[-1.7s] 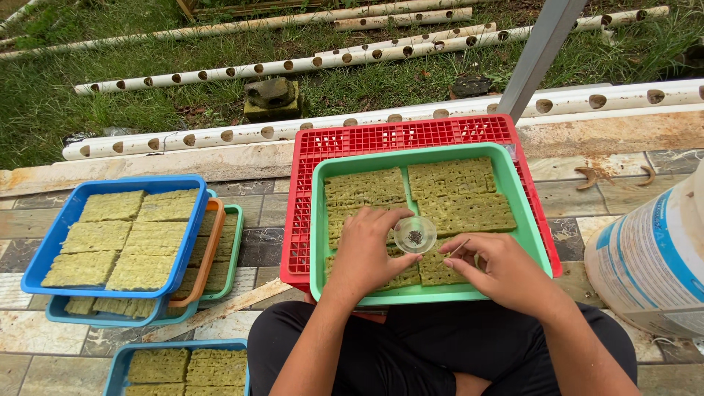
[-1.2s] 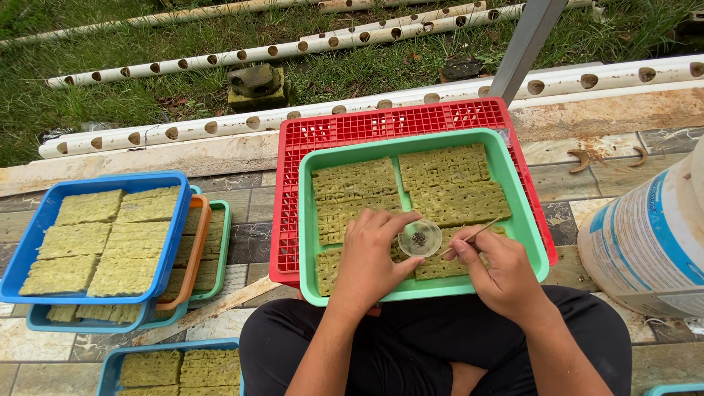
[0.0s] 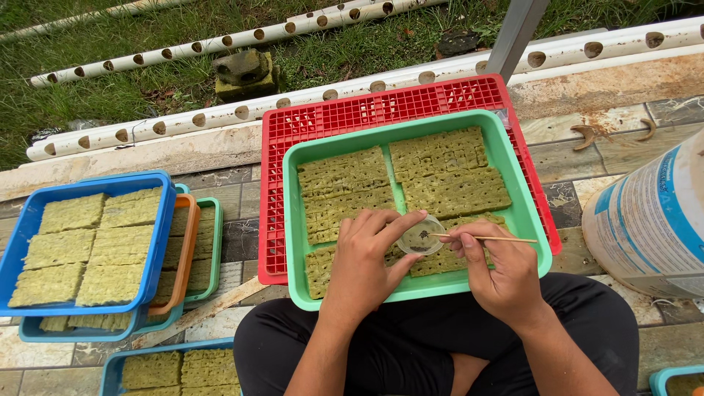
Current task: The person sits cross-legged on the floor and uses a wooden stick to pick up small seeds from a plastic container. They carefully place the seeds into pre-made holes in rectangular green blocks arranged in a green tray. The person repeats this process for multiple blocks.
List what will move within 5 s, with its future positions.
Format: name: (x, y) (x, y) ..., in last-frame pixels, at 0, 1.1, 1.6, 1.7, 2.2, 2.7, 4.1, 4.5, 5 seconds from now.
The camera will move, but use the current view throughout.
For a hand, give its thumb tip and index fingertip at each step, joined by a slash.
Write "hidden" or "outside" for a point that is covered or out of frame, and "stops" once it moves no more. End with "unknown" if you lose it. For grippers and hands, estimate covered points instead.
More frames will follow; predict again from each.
small clear plastic seed cup: (420, 234) (419, 234) (420, 235) (420, 236) (421, 235) (421, 235) (411, 223) (413, 224) (403, 219)
thin wooden stick: (484, 238) (480, 240) (483, 241) (481, 241) (469, 240) (480, 237) (465, 242) stops
left hand: (418, 260)/(426, 217) (418, 259)/(423, 216) (418, 259)/(423, 216) (418, 260)/(423, 217) (419, 259)/(424, 217) (418, 259)/(423, 215) (414, 240)/(407, 204) (415, 240)/(409, 203) (407, 236)/(398, 199)
right hand: (465, 232)/(450, 237) (459, 232)/(444, 237) (463, 233)/(446, 237) (461, 232)/(445, 237) (450, 236)/(438, 244) (461, 234)/(447, 244) (448, 245)/(444, 250) stops

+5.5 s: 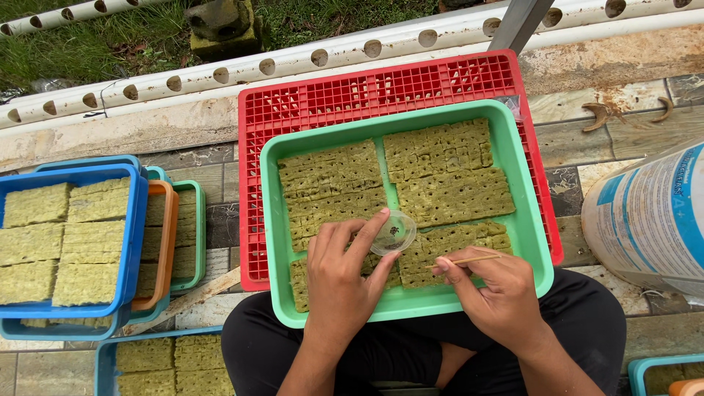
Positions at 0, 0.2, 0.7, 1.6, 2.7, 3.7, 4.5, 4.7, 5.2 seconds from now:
thin wooden stick: (464, 261) (462, 260) (469, 255) (466, 256) (453, 282) (451, 286) (444, 306) (446, 303) (447, 282)
right hand: (440, 263)/(437, 269) (440, 264)/(437, 270) (448, 255)/(444, 267) (449, 257)/(439, 257) (440, 278)/(434, 273) (438, 280)/(432, 277) (438, 296)/(427, 285) (438, 291)/(429, 281) (438, 274)/(428, 266)

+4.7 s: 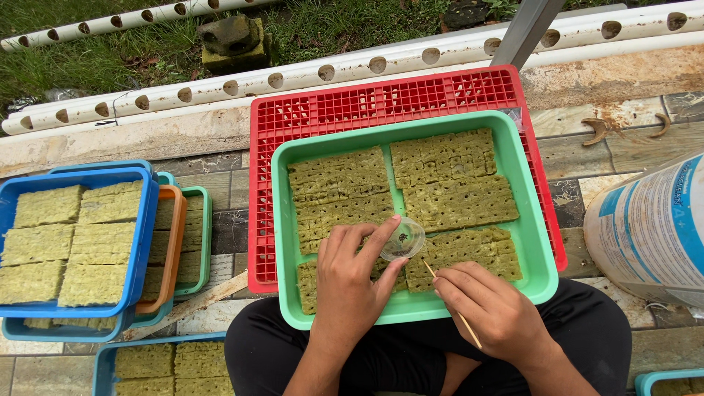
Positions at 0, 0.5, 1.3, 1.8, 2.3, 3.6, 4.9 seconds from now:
thin wooden stick: (452, 304) (454, 281) (479, 284) (475, 285) (455, 287) (472, 253) (471, 253)
left hand: (406, 257)/(396, 218) (403, 254)/(393, 215) (405, 257)/(398, 218) (409, 258)/(406, 222) (412, 259)/(406, 223) (397, 252)/(382, 213) (399, 252)/(385, 214)
right hand: (444, 292)/(436, 282) (444, 274)/(435, 266) (458, 272)/(449, 269) (456, 272)/(446, 265) (439, 275)/(430, 267) (453, 250)/(443, 251) (454, 250)/(442, 253)

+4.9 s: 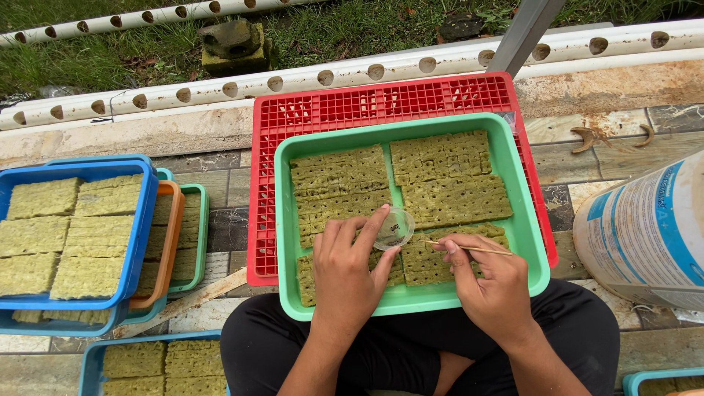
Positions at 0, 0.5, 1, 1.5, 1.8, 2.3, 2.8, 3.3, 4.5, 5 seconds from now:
small clear plastic seed cup: (392, 229) (391, 229) (391, 228) (391, 229) (393, 228) (394, 229) (395, 230) (395, 229) (402, 232) (405, 234)
left hand: (398, 247)/(385, 209) (398, 249)/(386, 209) (398, 248)/(386, 208) (398, 248)/(386, 208) (398, 248)/(386, 208) (400, 248)/(389, 209) (400, 248)/(389, 209) (400, 249)/(390, 209) (406, 252)/(397, 210) (409, 252)/(400, 212)

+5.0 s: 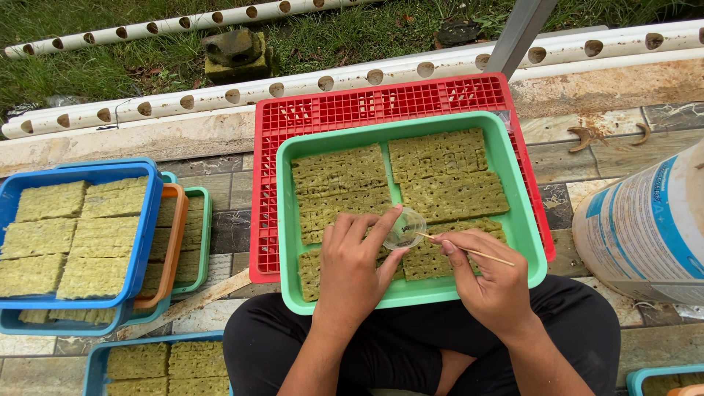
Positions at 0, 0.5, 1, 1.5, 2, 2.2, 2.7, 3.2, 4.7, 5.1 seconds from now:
left hand: (408, 247)/(398, 206) (409, 248)/(401, 208) (409, 248)/(400, 208) (409, 248)/(400, 208) (409, 250)/(404, 209) (408, 250)/(404, 207) (408, 252)/(406, 210) (412, 256)/(412, 215) stops
right hand: (447, 244)/(435, 240) (444, 244)/(434, 241) (444, 244)/(433, 240) (446, 245)/(435, 239) (460, 244)/(449, 248) (459, 244)/(449, 248) (460, 236)/(449, 248) (451, 240)/(437, 243) stops

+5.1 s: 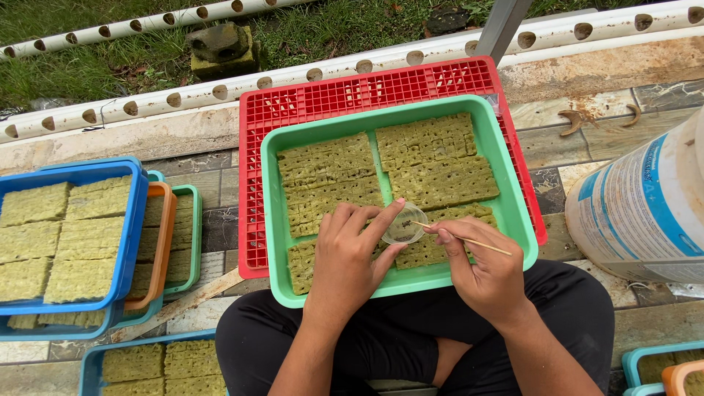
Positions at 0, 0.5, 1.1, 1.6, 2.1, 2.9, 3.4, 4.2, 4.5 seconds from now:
thin wooden stick: (461, 238) (462, 238) (463, 245) (470, 242) (478, 229) (465, 225) (470, 226) (468, 233) (463, 232)
left hand: (403, 246)/(403, 202) (405, 246)/(405, 202) (406, 245)/(406, 205) (405, 245)/(405, 204) (396, 239)/(391, 198) stops
right hand: (441, 225)/(426, 228) (442, 226)/(426, 227) (442, 229)/(427, 234) (445, 229)/(433, 236) (458, 224)/(447, 234) (450, 224)/(441, 235) (453, 228)/(446, 235) (452, 234)/(443, 243) (444, 235)/(441, 239)

